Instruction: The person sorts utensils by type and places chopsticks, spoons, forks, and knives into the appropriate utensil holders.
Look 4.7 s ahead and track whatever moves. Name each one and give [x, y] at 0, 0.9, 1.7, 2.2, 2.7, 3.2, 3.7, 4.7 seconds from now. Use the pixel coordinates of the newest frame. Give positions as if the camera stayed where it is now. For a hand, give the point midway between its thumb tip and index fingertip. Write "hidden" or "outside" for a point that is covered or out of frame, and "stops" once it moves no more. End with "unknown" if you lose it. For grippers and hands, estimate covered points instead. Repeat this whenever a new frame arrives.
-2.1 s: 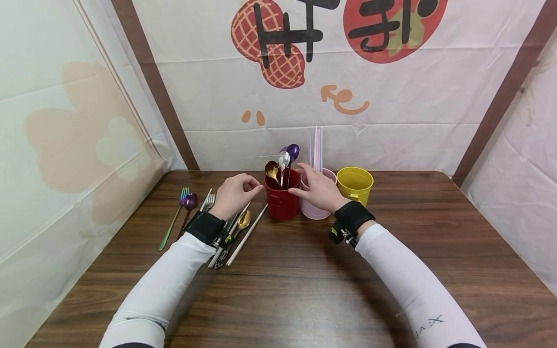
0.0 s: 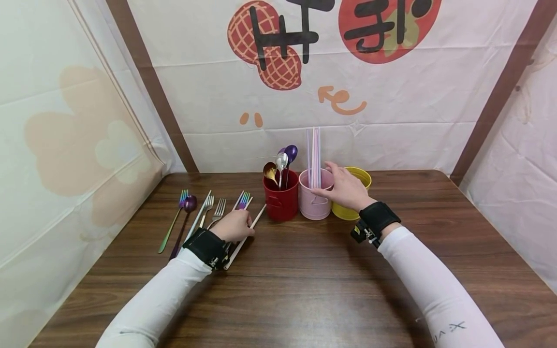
cream drinking straw: [246, 237] [235, 190] [214, 153] [251, 138] [298, 155] [310, 164] stops
left hand: [239, 231] [225, 196] [214, 160] [249, 145] [288, 161] [296, 175] [283, 162] [232, 208]

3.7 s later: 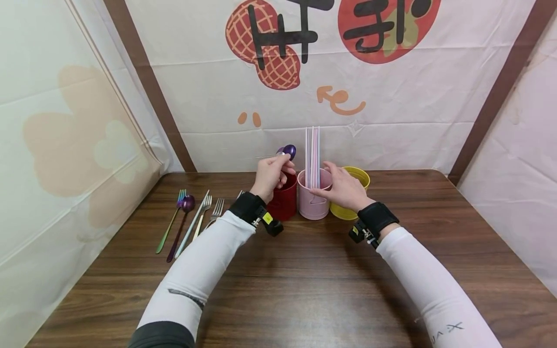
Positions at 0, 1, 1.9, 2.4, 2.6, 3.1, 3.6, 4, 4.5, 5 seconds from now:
iridescent gold spoon with ornate handle: [227, 245] [227, 245] [229, 241] [228, 240] [230, 237] [233, 200] [243, 158] [251, 164] [268, 178] [276, 182]
left hand: [281, 162] [230, 208] [223, 235] [223, 234] [223, 228] [224, 194] [232, 155] [239, 159] [254, 180] [255, 181]
right hand: [306, 176] [305, 176] [305, 177] [304, 176] [299, 174] [280, 178] stops

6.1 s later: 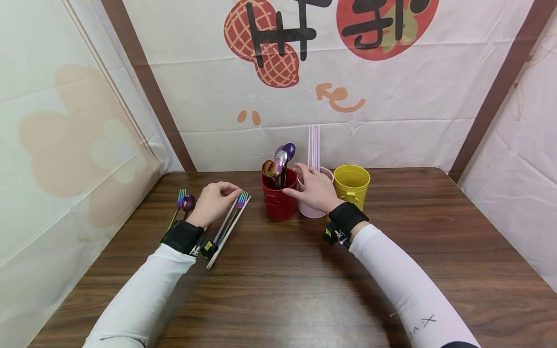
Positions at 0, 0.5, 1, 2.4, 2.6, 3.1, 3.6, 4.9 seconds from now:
cream drinking straw: [230, 232] [230, 232] [230, 232] [238, 228] [238, 212] [233, 172] [248, 136] [311, 166]
left hand: [229, 191] [220, 204] [222, 220] [224, 223] [224, 210] [221, 176] [241, 142] [297, 173]
right hand: [279, 177] [279, 177] [279, 178] [308, 173] stops

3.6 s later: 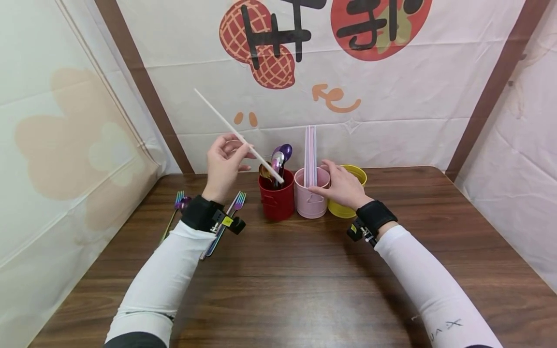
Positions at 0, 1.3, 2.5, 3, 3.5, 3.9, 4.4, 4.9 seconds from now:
cream drinking straw: [239, 135] [306, 166] [308, 163] [308, 163] hidden hidden hidden hidden
iridescent purple fork: [230, 216] [230, 216] [230, 216] [230, 216] [230, 216] [230, 216] [237, 204] [225, 200]
left hand: [236, 142] [293, 174] [222, 183] [217, 212] [220, 219] [220, 218] [224, 214] [219, 200]

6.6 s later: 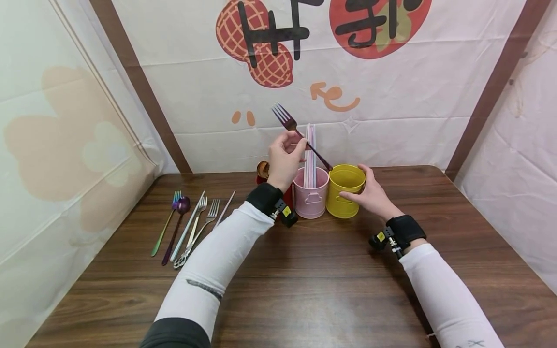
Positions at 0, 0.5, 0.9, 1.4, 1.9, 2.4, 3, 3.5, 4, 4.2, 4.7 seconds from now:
iridescent purple fork: [304, 138] [324, 151] [337, 162] [344, 170] [354, 169] stops
lavender drinking straw: [221, 217] [221, 217] [221, 217] [221, 217] [221, 217] [221, 217] [221, 217] [221, 217] [214, 226] [216, 225] [222, 209]
left hand: [293, 139] [312, 151] [326, 160] [332, 174] [331, 161] [284, 157] [226, 180] [213, 212] [209, 223] [208, 225] [213, 207]

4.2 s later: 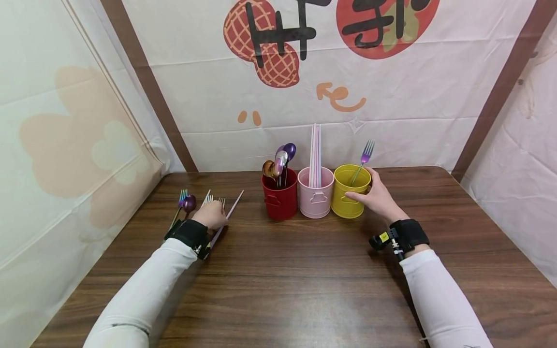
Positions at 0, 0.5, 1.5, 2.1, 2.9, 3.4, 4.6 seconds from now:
lavender drinking straw: [224, 223] [229, 208] [236, 140] [268, 137] [303, 165] [306, 163] hidden
left hand: [214, 223] [219, 206] [231, 149] [265, 144] [292, 170] [292, 171] [210, 211]
right hand: [345, 180] [344, 179] [335, 157] [308, 170] stops

